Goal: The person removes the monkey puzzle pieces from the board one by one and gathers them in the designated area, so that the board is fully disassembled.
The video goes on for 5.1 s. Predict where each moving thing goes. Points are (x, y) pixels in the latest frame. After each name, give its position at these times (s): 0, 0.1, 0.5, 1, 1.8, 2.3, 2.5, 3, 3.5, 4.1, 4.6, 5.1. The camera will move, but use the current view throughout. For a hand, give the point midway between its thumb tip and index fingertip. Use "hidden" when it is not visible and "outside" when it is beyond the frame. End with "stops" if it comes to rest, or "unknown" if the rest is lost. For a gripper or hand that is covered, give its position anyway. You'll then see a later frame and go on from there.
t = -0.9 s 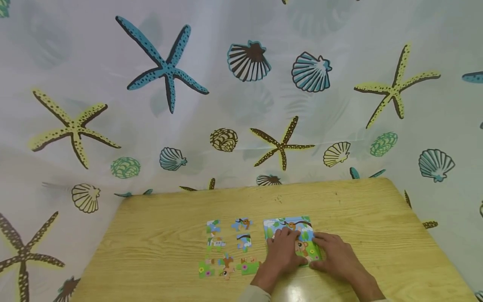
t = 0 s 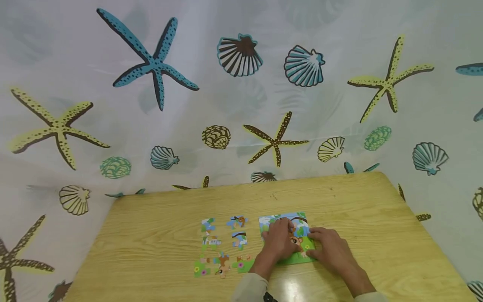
blue and brown puzzle piece: (300, 233) (300, 233) (298, 231) (228, 227) (190, 242) stops
green puzzle piece with yellow flower: (306, 246) (306, 246) (306, 246) (306, 246) (306, 246) (306, 246) (306, 246) (306, 246) (306, 246) (305, 246) (267, 249) (204, 254)
left hand: (280, 228) (279, 225) (274, 220) (213, 215) (177, 227) (215, 220) (248, 228) (281, 237) (282, 241) (283, 236) (247, 235) (190, 239)

